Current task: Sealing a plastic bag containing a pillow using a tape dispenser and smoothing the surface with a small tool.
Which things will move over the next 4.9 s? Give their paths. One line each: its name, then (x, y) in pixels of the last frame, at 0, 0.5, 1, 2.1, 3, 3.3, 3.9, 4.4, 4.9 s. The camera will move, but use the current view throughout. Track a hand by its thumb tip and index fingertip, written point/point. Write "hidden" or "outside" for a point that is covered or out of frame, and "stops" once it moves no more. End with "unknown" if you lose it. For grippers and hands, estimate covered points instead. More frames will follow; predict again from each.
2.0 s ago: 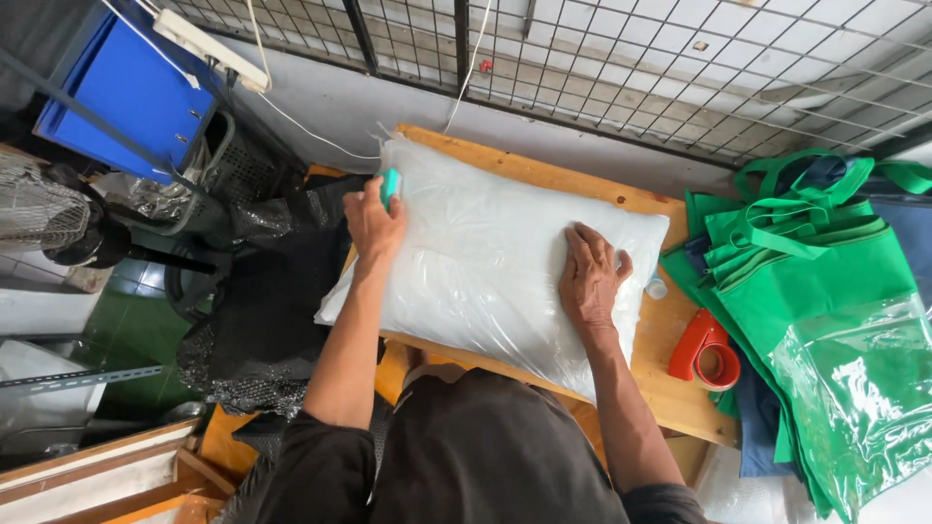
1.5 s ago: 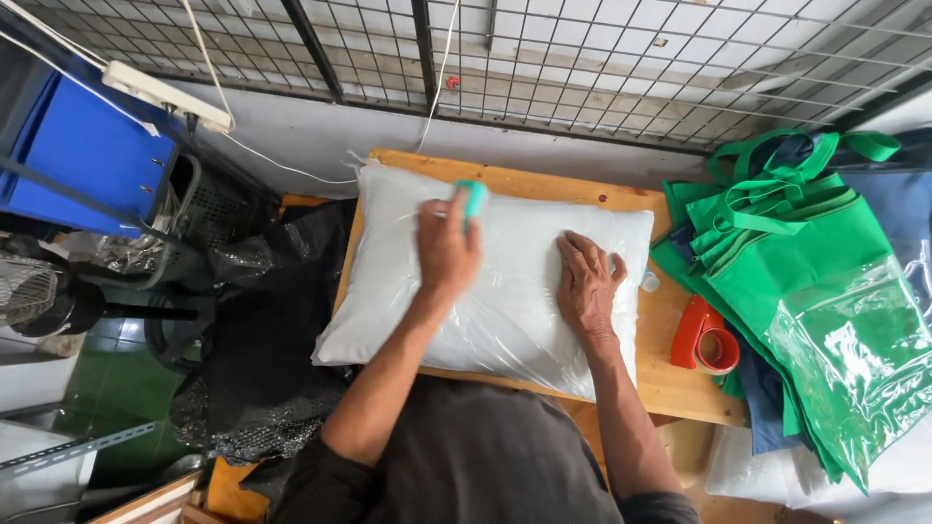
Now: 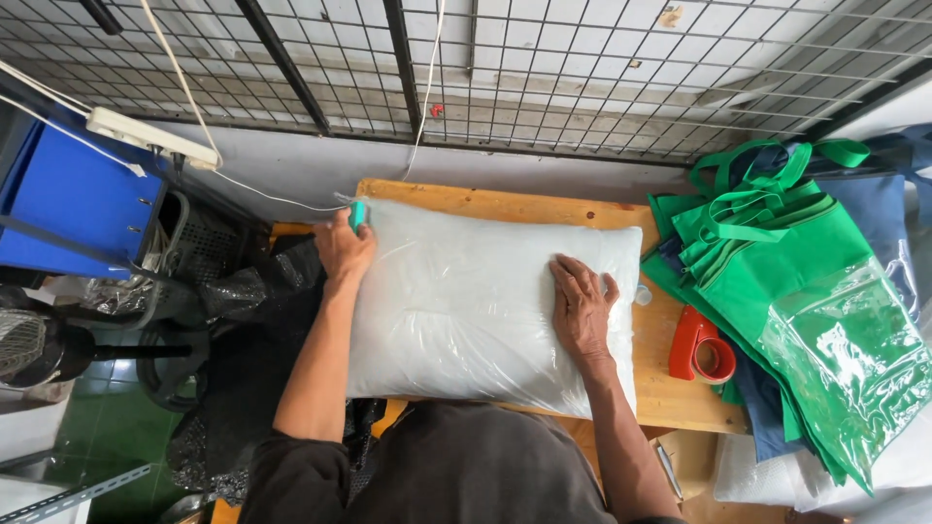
white pillow in clear plastic bag: (486, 309) (486, 309) (486, 309) (486, 309) (486, 309) (486, 309) (486, 309) (490, 220) (497, 233)
small teal smoothing tool: (357, 217) (510, 205) (341, 194) (359, 205) (307, 425) (446, 377) (650, 287) (674, 273) (664, 260)
left hand: (363, 227)/(350, 211) (517, 228)/(512, 201) (346, 208)/(334, 199) (361, 217)/(348, 193) (306, 432)/(305, 399) (448, 390)/(429, 354) (370, 239)/(365, 262) (364, 246)/(320, 191) (348, 258)/(319, 236)
right hand: (558, 280)/(549, 267) (560, 280)/(550, 266) (561, 282)/(551, 267) (558, 281)/(545, 269) (549, 284)/(543, 261) (443, 414)/(414, 347) (638, 280)/(648, 300) (647, 265)/(669, 244) (628, 268)/(700, 247)

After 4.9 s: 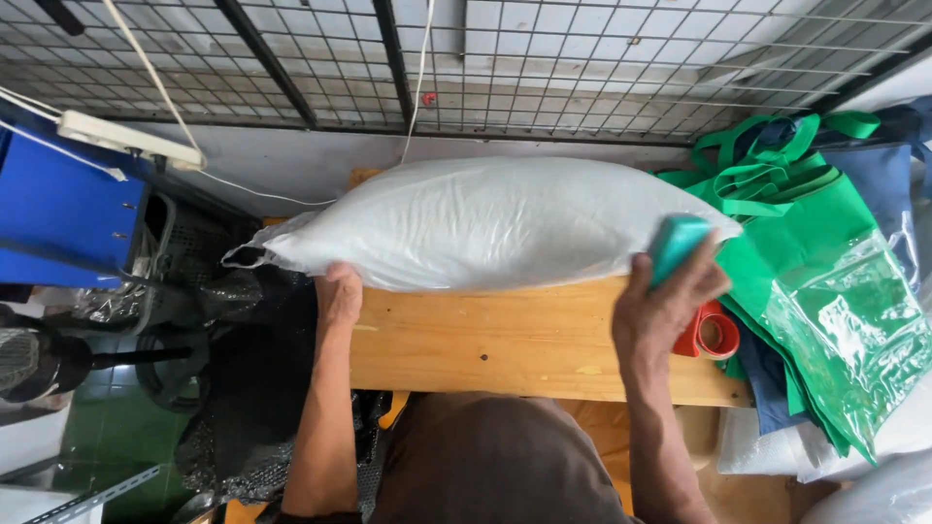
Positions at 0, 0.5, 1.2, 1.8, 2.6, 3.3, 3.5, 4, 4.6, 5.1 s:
white pillow in clear plastic bag: (498, 224) (512, 234) (492, 286) (502, 291) stops
small teal smoothing tool: (676, 250) (377, 262) (679, 347) (568, 299) (648, 277) (524, 251) (646, 231) (531, 214) (635, 233) (466, 227)
left hand: (350, 262)/(316, 238) (325, 230)/(337, 233) (362, 364)/(341, 340) (491, 297)/(462, 240) (501, 303)/(470, 251) (504, 311)/(456, 240) (511, 309)/(459, 238) (501, 314)/(459, 239) (510, 314)/(459, 243) (494, 323)/(454, 248)
right hand: (638, 258)/(714, 237) (373, 295)/(356, 251) (664, 349)/(702, 321) (561, 315)/(581, 277) (642, 281)/(650, 267) (516, 276)/(508, 242) (632, 247)/(648, 223) (522, 242)/(519, 207) (642, 247)/(637, 235) (460, 248)/(457, 230)

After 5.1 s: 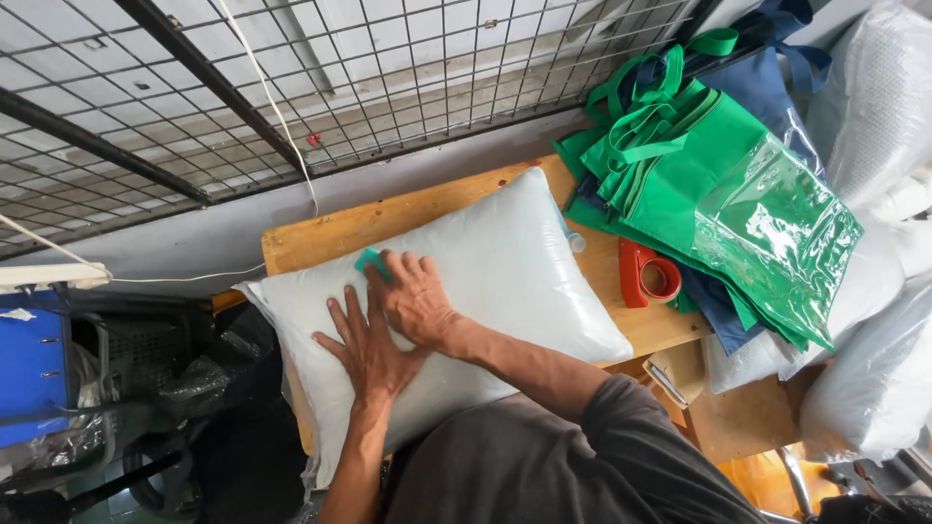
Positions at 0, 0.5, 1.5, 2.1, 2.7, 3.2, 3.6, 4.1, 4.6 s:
white pillow in clear plastic bag: (434, 311) (434, 311) (434, 311) (434, 311) (434, 311) (430, 292) stops
small teal smoothing tool: (374, 265) (415, 202) (562, 224) (421, 315) (598, 262) (459, 271) (552, 224) (417, 331) (572, 251)
left hand: (435, 347)/(371, 288) (442, 344)/(372, 291) (442, 342)/(371, 293) (415, 327)/(369, 282) (411, 310)/(361, 274) (396, 273)/(367, 249) stops
right hand: (375, 287)/(367, 271) (427, 216)/(417, 209) (562, 234)/(568, 238) (432, 346)/(423, 316) (593, 276)/(608, 258) (465, 298)/(463, 267) (550, 249)/(557, 222) (431, 355)/(412, 337) (577, 259)/(576, 254)

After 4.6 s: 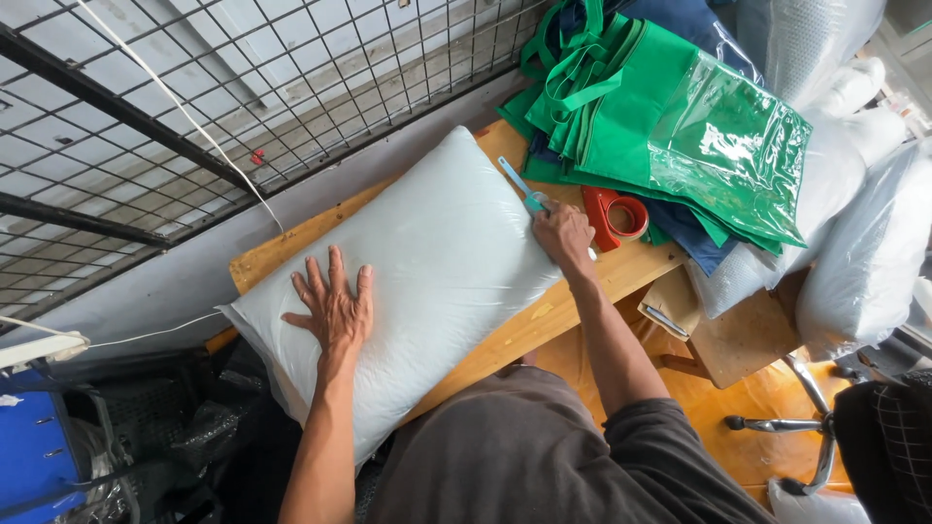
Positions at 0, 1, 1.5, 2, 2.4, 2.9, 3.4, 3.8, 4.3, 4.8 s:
small teal smoothing tool: (536, 205) (420, 336) (405, 364) (564, 240) (540, 221) (541, 203) (553, 221) (550, 235) (588, 248) (423, 381)
left hand: (366, 268)/(332, 250) (355, 253)/(329, 242) (354, 247)/(329, 238) (357, 252)/(330, 243) (360, 255)/(332, 245) (367, 264)/(332, 252) (364, 263)/(331, 249) (362, 262)/(330, 248) (360, 259)/(329, 248) (352, 255)/(325, 243)
right hand: (542, 212)/(541, 208) (436, 349)/(411, 337) (425, 377)/(393, 368) (551, 254)/(571, 226) (536, 246)/(530, 218) (542, 215)/(543, 208) (554, 250)/(552, 215) (546, 261)/(553, 225) (576, 265)/(606, 242) (436, 389)/(420, 366)

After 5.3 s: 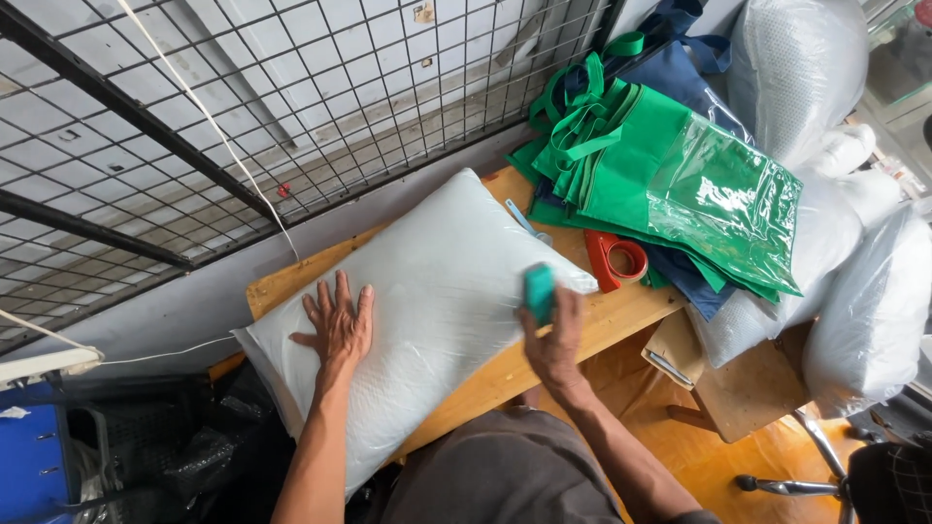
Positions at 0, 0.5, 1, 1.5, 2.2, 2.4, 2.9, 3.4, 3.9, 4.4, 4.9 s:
white pillow in clear plastic bag: (417, 311) (417, 311) (417, 311) (417, 311) (424, 338) (423, 331) (423, 331) (423, 331) (423, 331) (410, 309) (407, 313)
small teal smoothing tool: (539, 293) (538, 240) (325, 303) (490, 172) (575, 289) (503, 266) (383, 307) (338, 318) (283, 374) (245, 363) (350, 326)
left hand: (366, 287)/(339, 274) (374, 309)/(344, 287) (400, 348)/(360, 323) (405, 352)/(363, 325) (389, 318)/(359, 289) (397, 311)/(358, 288) (409, 310)/(347, 299) (359, 330)/(321, 308) (286, 374)/(277, 369) (253, 363)/(225, 368) (373, 337)/(343, 308)
right hand: (523, 307)/(550, 283) (533, 254)/(537, 229) (335, 322)/(321, 302) (495, 177)/(506, 171) (574, 295)/(582, 298) (505, 282)/(518, 257) (440, 318)/(427, 286) (461, 263)/(463, 245) (485, 247)/(522, 216) (458, 229)/(487, 203) (462, 231)/(489, 207)

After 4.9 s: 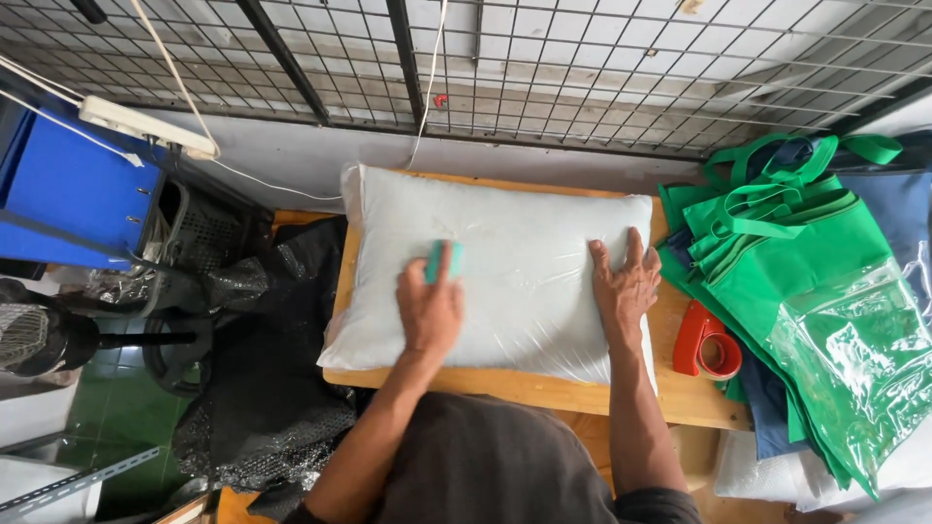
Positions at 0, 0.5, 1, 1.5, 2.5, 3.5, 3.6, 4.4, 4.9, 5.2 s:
small teal smoothing tool: (444, 262) (389, 259) (395, 276) (434, 293) (341, 303) (343, 316) (331, 319) (334, 330) (477, 374) (372, 362)
left hand: (456, 283)/(449, 244) (401, 269)/(377, 240) (406, 290)/(385, 255) (446, 306)/(428, 272) (355, 313)/(320, 288) (349, 323)/(338, 305) (340, 329)/(321, 309) (351, 331)/(316, 312) (488, 382)/(475, 363) (390, 358)/(347, 347)
right hand: (596, 239)/(632, 230) (595, 235)/(630, 229) (593, 237)/(629, 230) (549, 247)/(555, 217) (526, 249)/(529, 226) stops

